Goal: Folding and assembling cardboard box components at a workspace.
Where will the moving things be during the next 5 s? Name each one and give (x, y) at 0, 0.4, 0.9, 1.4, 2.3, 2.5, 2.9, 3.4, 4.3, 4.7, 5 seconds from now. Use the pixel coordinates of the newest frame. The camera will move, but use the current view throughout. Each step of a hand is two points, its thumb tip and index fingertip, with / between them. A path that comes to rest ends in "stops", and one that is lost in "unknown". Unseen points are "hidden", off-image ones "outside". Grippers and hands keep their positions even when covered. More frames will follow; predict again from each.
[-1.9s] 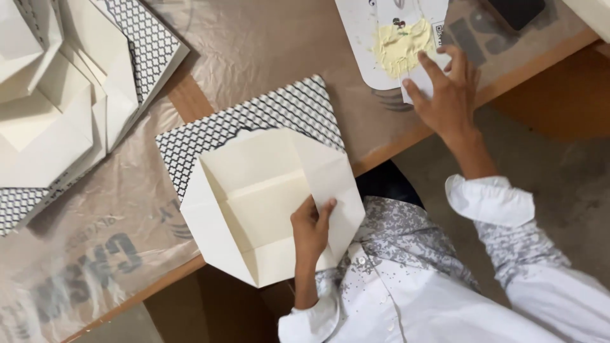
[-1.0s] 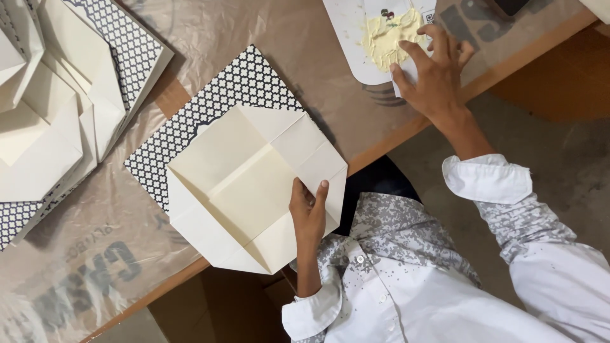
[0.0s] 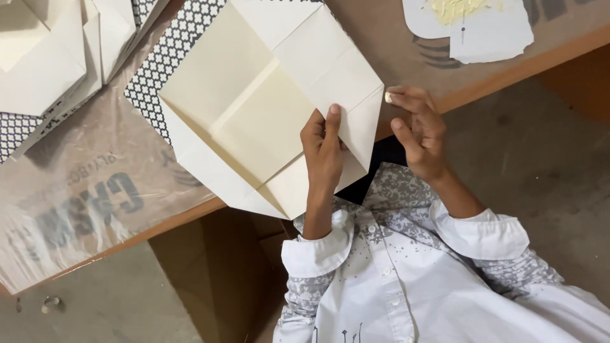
patterned paper bag with open cream flaps: (257, 100) (255, 101) (258, 98) (259, 103) (250, 60) (274, 74) (327, 21) (283, 88) (259, 102) (253, 93) (259, 101)
left hand: (334, 107)/(347, 117) (329, 111)/(345, 116) (329, 105)/(345, 108) (329, 108)/(344, 111) (326, 24)/(348, 28) (349, 115)/(340, 91) (338, 171)/(351, 162) (315, 166)/(309, 155) (311, 164)/(306, 157) (311, 165)/(303, 158) (324, 170)/(307, 160)
right hand: (394, 122)/(392, 98) (387, 115)/(381, 99) (387, 156)/(371, 149) (389, 120)/(381, 100) (384, 140)/(423, 90) (390, 102)/(450, 54) (449, 39)/outside (397, 63)/outside (447, 54)/(468, 15) (450, 46)/(458, 23) (465, 45)/(451, 32)

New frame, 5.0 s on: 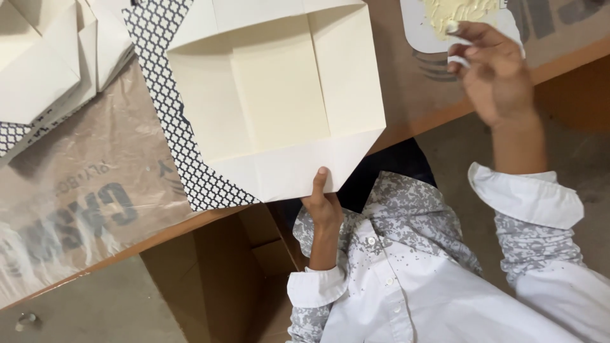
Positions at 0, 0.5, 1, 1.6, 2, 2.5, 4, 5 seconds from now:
patterned paper bag with open cream flaps: (259, 95) (285, 97) (278, 103) (266, 101) (273, 102) (271, 104) (261, 100) (268, 97)
left hand: (323, 170)/(305, 159) (327, 184)/(309, 172) (328, 186)/(310, 172) (323, 186)/(312, 173) (323, 187)/(309, 174) (319, 191)/(309, 176) (306, 189)/(296, 172) (312, 178)/(299, 162)
right hand: (473, 51)/(460, 37) (400, 60)/(396, 31) (401, 55)/(396, 29) (394, 58)/(391, 31) (398, 60)/(390, 35) (401, 57)/(385, 39) (396, 142)/(377, 136) (405, 106)/(382, 102)

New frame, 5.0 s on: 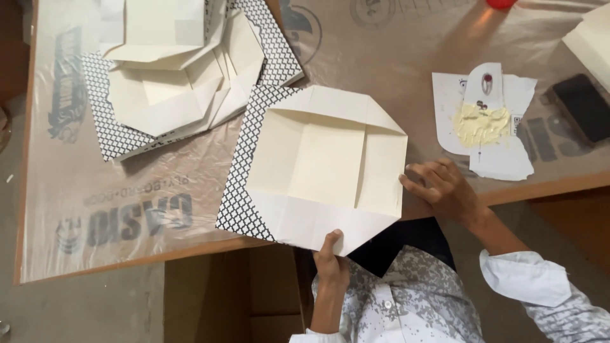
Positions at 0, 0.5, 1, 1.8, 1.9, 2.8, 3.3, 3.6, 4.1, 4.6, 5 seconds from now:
patterned paper bag with open cream flaps: (315, 166) (317, 166) (315, 163) (322, 159) (325, 163) (326, 158) stops
left hand: (337, 233)/(328, 221) (342, 231)/(333, 221) (348, 224)/(337, 220) (355, 220)/(343, 215) (358, 218)/(345, 215) (378, 314)/(408, 289) (368, 178)/(376, 172) (366, 186)/(371, 180) (450, 280)/(452, 259) (369, 225)/(365, 235) (342, 273)/(344, 276)
right hand: (421, 186)/(403, 179) (432, 164)/(442, 137) (430, 216)/(569, 176) (413, 210)/(574, 164) (414, 216)/(577, 174) (445, 195)/(565, 181) (441, 189)/(544, 172) (428, 188)/(537, 167) (427, 193)/(526, 170) (500, 154)/(532, 129) (486, 167)/(487, 149)

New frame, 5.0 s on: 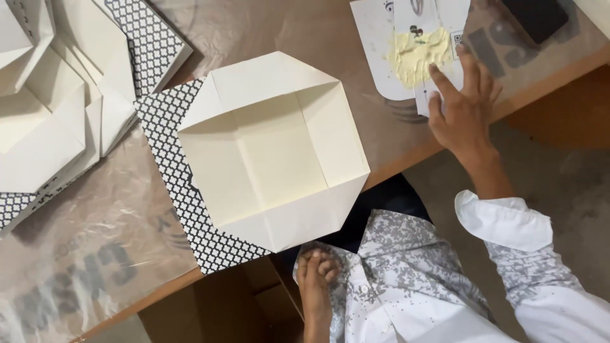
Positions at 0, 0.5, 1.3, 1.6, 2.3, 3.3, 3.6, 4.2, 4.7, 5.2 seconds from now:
patterned paper bag with open cream flaps: (259, 160) (259, 160) (252, 166) (252, 168) (246, 167) (263, 163) (258, 160) (256, 156) (264, 176) (256, 178)
left hand: (316, 251)/(320, 252) (317, 242)/(313, 232) (318, 237)/(312, 224) (317, 240)/(308, 225) (310, 242)/(302, 226) (322, 222)/(337, 207) (327, 212)/(348, 209) (327, 200)/(345, 187) (333, 198)/(348, 183) (325, 197)/(348, 184)
right hand: (434, 97)/(432, 76) (419, 90)/(423, 73) (361, 116)/(350, 90) (358, 113)/(341, 92) (381, 169)/(357, 163) (409, 88)/(411, 62) (436, 95)/(420, 77) (378, 150)/(374, 119) (387, 158)/(379, 128) (381, 185)/(365, 164)

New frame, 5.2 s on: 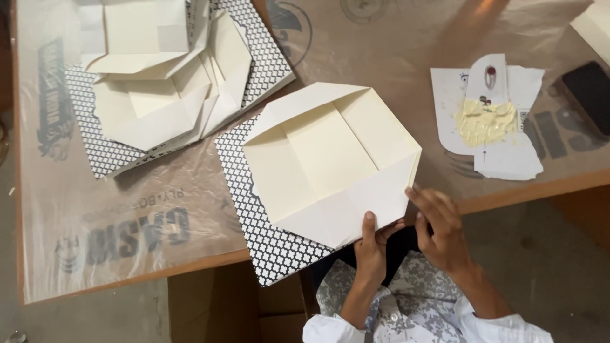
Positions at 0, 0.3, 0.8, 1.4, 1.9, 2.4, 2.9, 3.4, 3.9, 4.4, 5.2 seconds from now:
patterned paper bag with open cream flaps: (319, 176) (314, 170) (305, 165) (290, 165) (294, 161) (298, 161) (305, 169) (313, 175) (307, 186) (323, 186) (311, 186)
left hand: (368, 215)/(390, 212) (362, 207)/(385, 205) (353, 209)/(372, 206) (344, 207)/(363, 207) (344, 208)/(360, 209) (357, 191)/(380, 194) (340, 204)/(328, 190) (351, 212)/(348, 215) (354, 204)/(351, 208) (364, 184)/(362, 178) (354, 185)/(353, 178)
right hand: (421, 214)/(410, 189) (447, 241)/(440, 206) (501, 305)/(493, 198) (410, 189)/(409, 164) (399, 177)/(390, 159) (419, 200)/(423, 165) (482, 156)/(487, 137) (465, 152)/(474, 133) (487, 156)/(477, 141) (407, 201)/(406, 174) (397, 202)/(389, 180)

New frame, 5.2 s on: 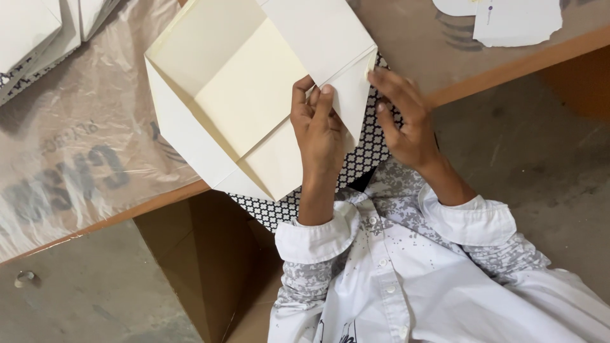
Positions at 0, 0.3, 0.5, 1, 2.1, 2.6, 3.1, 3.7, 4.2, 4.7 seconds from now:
patterned paper bag with open cream flaps: (269, 91) (267, 89) (264, 88) (264, 96) (250, 93) (256, 99) (263, 98) (266, 115) (273, 109) (277, 92)
left hand: (326, 86)/(323, 75) (321, 86)/(316, 76) (322, 86)/(317, 75) (321, 89)/(316, 80) (320, 55)/(282, 41) (282, 207)/(295, 205) (252, 172)/(271, 152) (288, 176)/(296, 137) (295, 164)/(311, 126) (294, 164)/(307, 135)
right hand: (382, 103)/(373, 74) (377, 145)/(359, 129) (383, 126)/(370, 109) (381, 127)/(357, 118) (402, 119)/(403, 92) unknown

